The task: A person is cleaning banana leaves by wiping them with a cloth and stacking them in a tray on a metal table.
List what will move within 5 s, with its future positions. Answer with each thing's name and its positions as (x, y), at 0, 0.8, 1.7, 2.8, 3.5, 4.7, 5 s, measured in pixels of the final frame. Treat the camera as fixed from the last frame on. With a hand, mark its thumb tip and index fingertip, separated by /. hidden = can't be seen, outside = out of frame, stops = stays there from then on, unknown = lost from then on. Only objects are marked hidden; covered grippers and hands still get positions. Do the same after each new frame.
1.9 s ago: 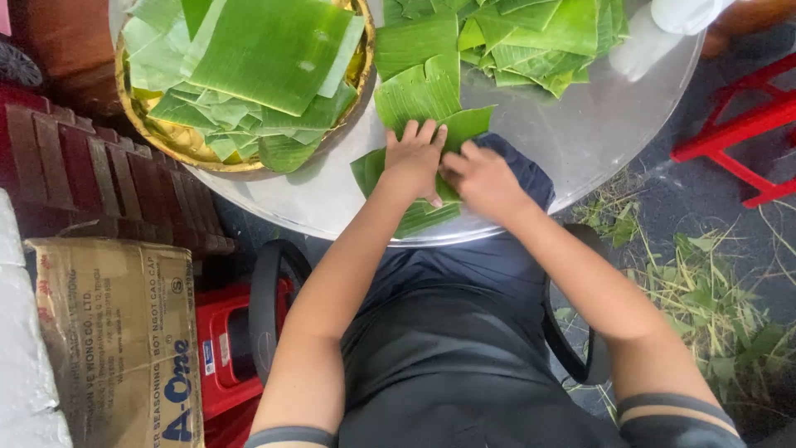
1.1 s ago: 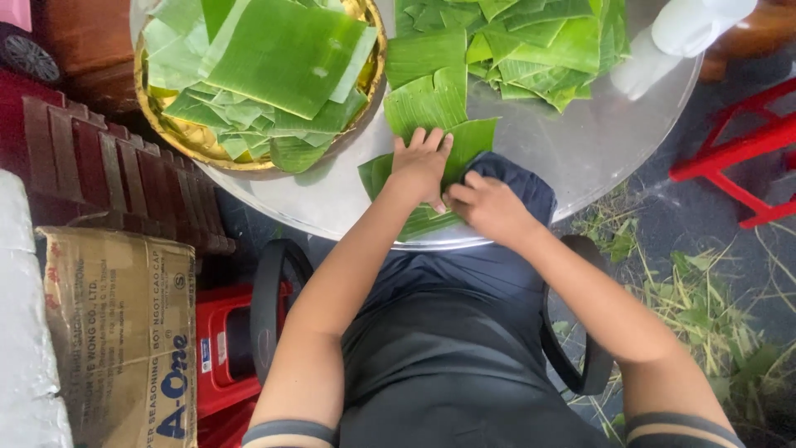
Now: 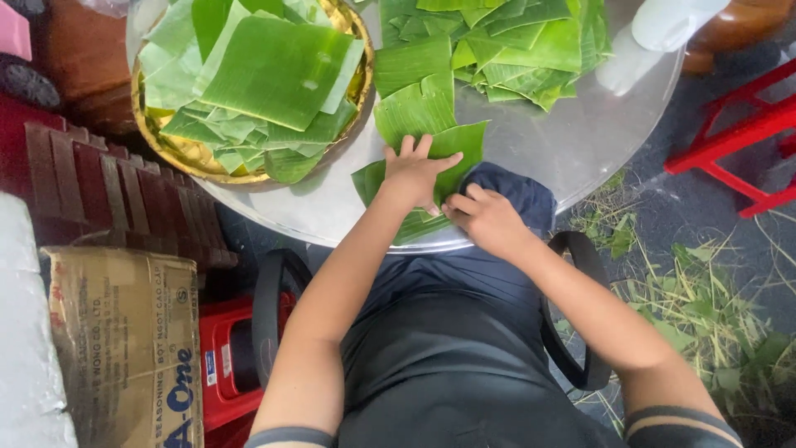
dark blue cloth: (517, 194) (519, 197) (529, 195) (523, 187) (523, 163) (444, 175) (468, 212)
tapered banana leaf piece: (448, 159) (450, 163) (451, 168) (475, 200) (431, 187) (420, 165) (420, 176)
left hand: (436, 216)/(460, 157) (435, 215)/(461, 155) (436, 214)/(459, 156) (482, 228)/(492, 219) (388, 204)/(377, 184) (392, 218)/(375, 196) (388, 211)/(372, 194)
right hand: (451, 213)/(457, 221) (463, 224)/(468, 229) (487, 218)/(470, 221) (533, 182)/(534, 179) (537, 152)/(537, 146) (400, 203)/(390, 207) (423, 255)/(416, 240)

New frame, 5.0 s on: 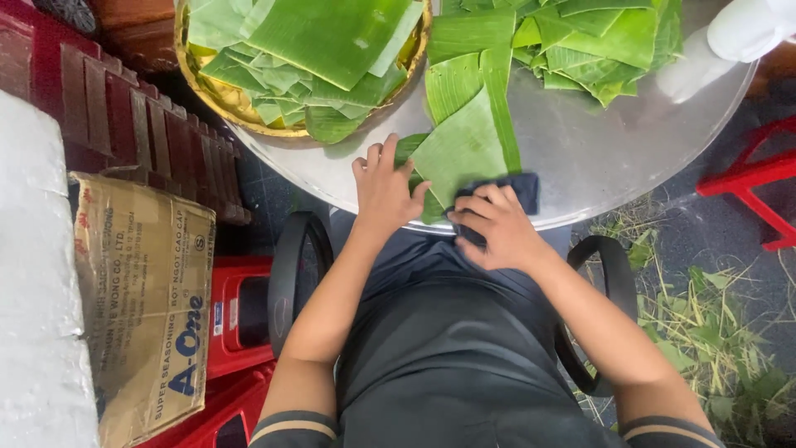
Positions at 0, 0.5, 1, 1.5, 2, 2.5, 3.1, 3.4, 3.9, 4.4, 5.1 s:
dark blue cloth: (510, 199) (489, 206) (461, 113) (454, 121) (475, 229) (423, 148) (460, 231) (417, 149) (422, 158) (460, 238) (453, 174)
tapered banana leaf piece: (463, 156) (464, 165) (462, 190) (475, 179) (464, 165) (465, 155) (458, 155) (468, 158) (468, 157) (462, 160) (458, 153)
left hand: (424, 188)/(409, 168) (432, 194)/(411, 168) (432, 194)/(409, 171) (429, 188)/(411, 168) (428, 190)/(410, 169) (422, 177)/(404, 153) (426, 187)/(406, 150) (425, 189)/(402, 162) (424, 190)/(404, 158) (427, 179)/(406, 157) (414, 169)/(402, 156)
right hand: (456, 237)/(450, 220) (482, 214)/(467, 206) (455, 142)/(449, 131) (428, 163)/(421, 143) (467, 263)/(467, 261) (427, 165)/(422, 135) (459, 243)/(440, 214) (421, 158)/(415, 139) (431, 171)/(420, 143) (465, 259)/(447, 239) (459, 189)/(447, 166)

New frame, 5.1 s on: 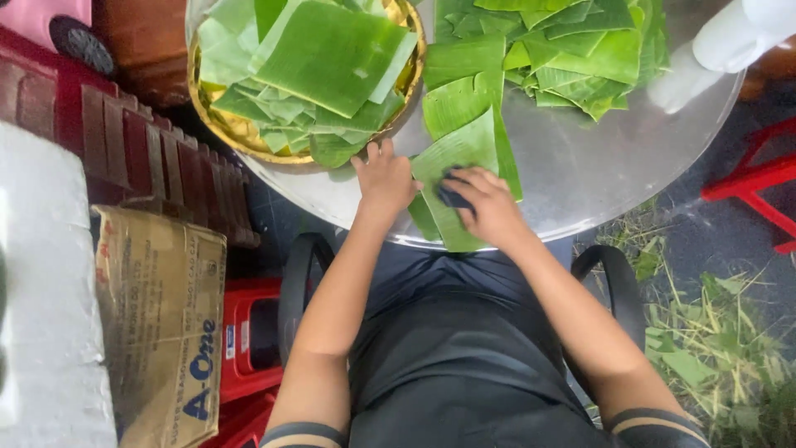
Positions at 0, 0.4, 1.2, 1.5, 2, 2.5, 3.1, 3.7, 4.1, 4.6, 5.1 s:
dark blue cloth: (453, 192) (534, 201) (535, 201) (548, 194) (414, 178) (393, 195) (523, 129) (565, 170) (558, 168) (411, 196) (450, 242)
tapered banana leaf piece: (458, 172) (466, 185) (335, 85) stops
long ribbed banana leaf piece: (464, 107) (464, 107) (464, 107) (462, 149) (450, 160) (452, 160) (453, 162) (469, 187) (467, 200) (475, 181) (472, 186)
left hand: (416, 189)/(403, 177) (425, 179)/(410, 166) (424, 154)/(407, 138) (463, 228)/(466, 220) (412, 234)/(409, 217) (408, 231)/(406, 219) (447, 234)/(431, 204) (448, 217)/(459, 202) (405, 183)/(408, 170) (397, 213)/(392, 202) (416, 241)/(398, 199)
right hand: (459, 206)/(447, 184) (533, 214)/(534, 187) (535, 208)/(537, 186) (541, 189)/(550, 167) (426, 189)/(407, 174) (401, 212)/(382, 196) (525, 141)/(522, 115) (570, 166)/(577, 147) (544, 178)/(564, 144) (417, 204)/(402, 187) (452, 258)/(436, 243)

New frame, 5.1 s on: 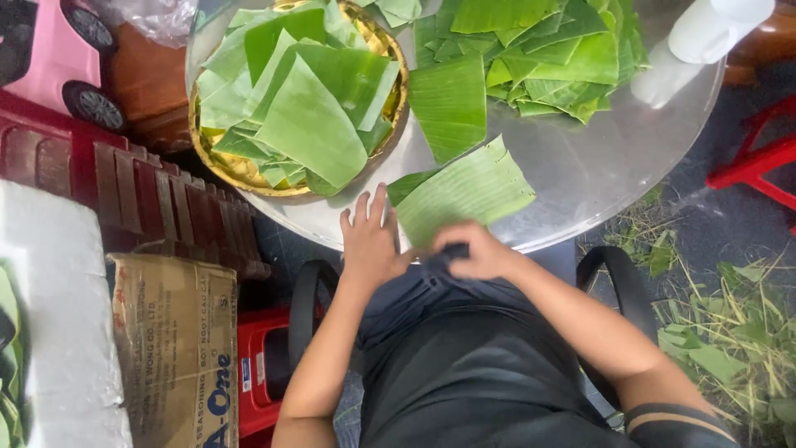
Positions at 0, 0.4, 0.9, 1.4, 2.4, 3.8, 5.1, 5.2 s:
dark blue cloth: (445, 253) (436, 184) (417, 203) (408, 215) (493, 153) (577, 164) (546, 181) (575, 189)
long ribbed banana leaf piece: (465, 195) (466, 197) (467, 207) (472, 190) (459, 204) (341, 114) (333, 121) (333, 121)
small squarish banana leaf piece: (408, 189) (408, 189) (408, 189) (408, 189) (408, 189) (408, 189) (441, 200) (434, 201)
left hand: (414, 255)/(392, 215) (428, 263)/(389, 216) (426, 262)/(388, 214) (424, 262)/(388, 214) (429, 264)/(392, 213) (282, 141)/(253, 124) (453, 219)/(443, 210) (489, 248)/(479, 223)
right hand: (448, 268)/(432, 255) (449, 207)/(431, 179) (431, 231)/(409, 204) (422, 243)/(398, 210) (503, 169)/(491, 142) (582, 180)/(583, 147) (551, 195)/(542, 164) (575, 194)/(578, 161)

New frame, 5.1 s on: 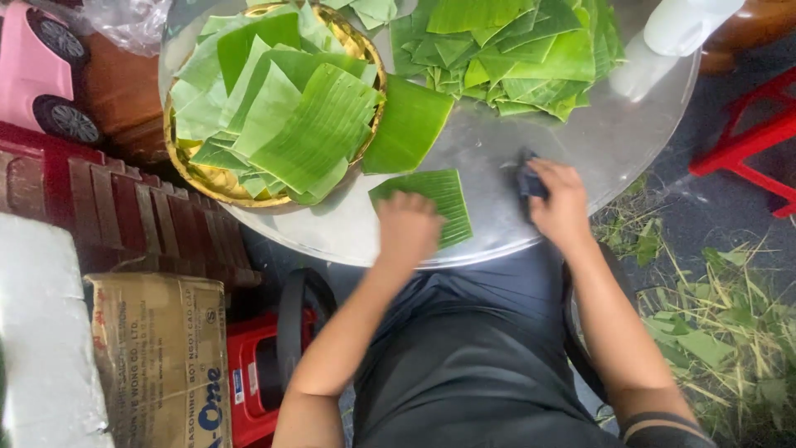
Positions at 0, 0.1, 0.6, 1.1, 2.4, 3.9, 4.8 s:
dark blue cloth: (531, 182) (560, 189) (573, 185) (571, 188) (492, 164) (430, 216) (514, 179)
small squarish banana leaf piece: (425, 209) (419, 209) (434, 208) (485, 175) (463, 212) (479, 194) (470, 213)
left hand: (441, 223)/(430, 214) (477, 251)/(467, 226) (453, 250)/(468, 230) (432, 195)/(450, 176) (436, 248)/(429, 178) (442, 243)/(410, 180) (434, 238)/(424, 211)
right hand: (538, 195)/(527, 165) (561, 194)/(562, 161) (568, 182)/(571, 161) (566, 183)/(571, 163) (500, 187)/(491, 157) (435, 228)/(422, 213) (518, 200)/(516, 173)

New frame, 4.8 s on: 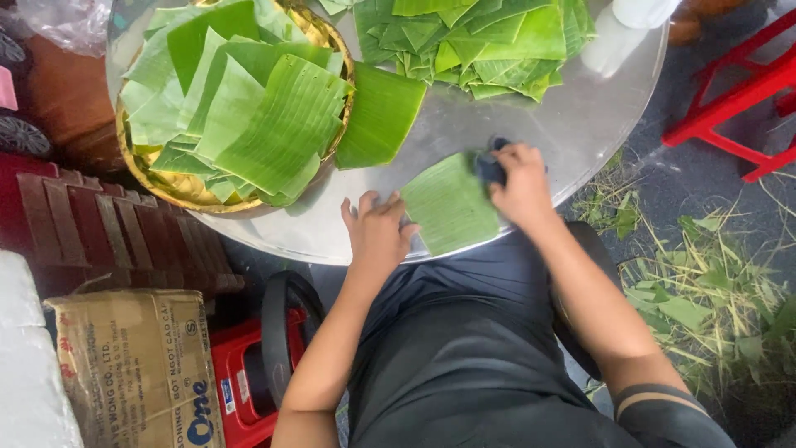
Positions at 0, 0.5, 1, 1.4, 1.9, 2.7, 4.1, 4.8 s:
dark blue cloth: (493, 165) (475, 191) (502, 151) (550, 153) (539, 153) (376, 183) (558, 151) (445, 184)
small squarish banana leaf piece: (450, 204) (445, 205) (453, 202) (452, 203) (239, 110) stops
glossy green banana leaf piece: (378, 117) (378, 117) (378, 117) (378, 117) (382, 110) (424, 167) (416, 172) (407, 202)
left hand: (417, 232)/(404, 205) (428, 247)/(403, 209) (431, 244)/(407, 210) (413, 186)/(412, 183) (406, 165)/(389, 135) (395, 235)/(384, 217) (413, 227)/(418, 220) (373, 231)/(373, 200)
right hand: (499, 187)/(494, 160) (477, 215)/(475, 189) (498, 167)/(500, 151) (548, 141)/(552, 143) (533, 146)/(537, 147) (394, 198)/(375, 174) (564, 126)/(571, 131) (431, 190)/(437, 184)

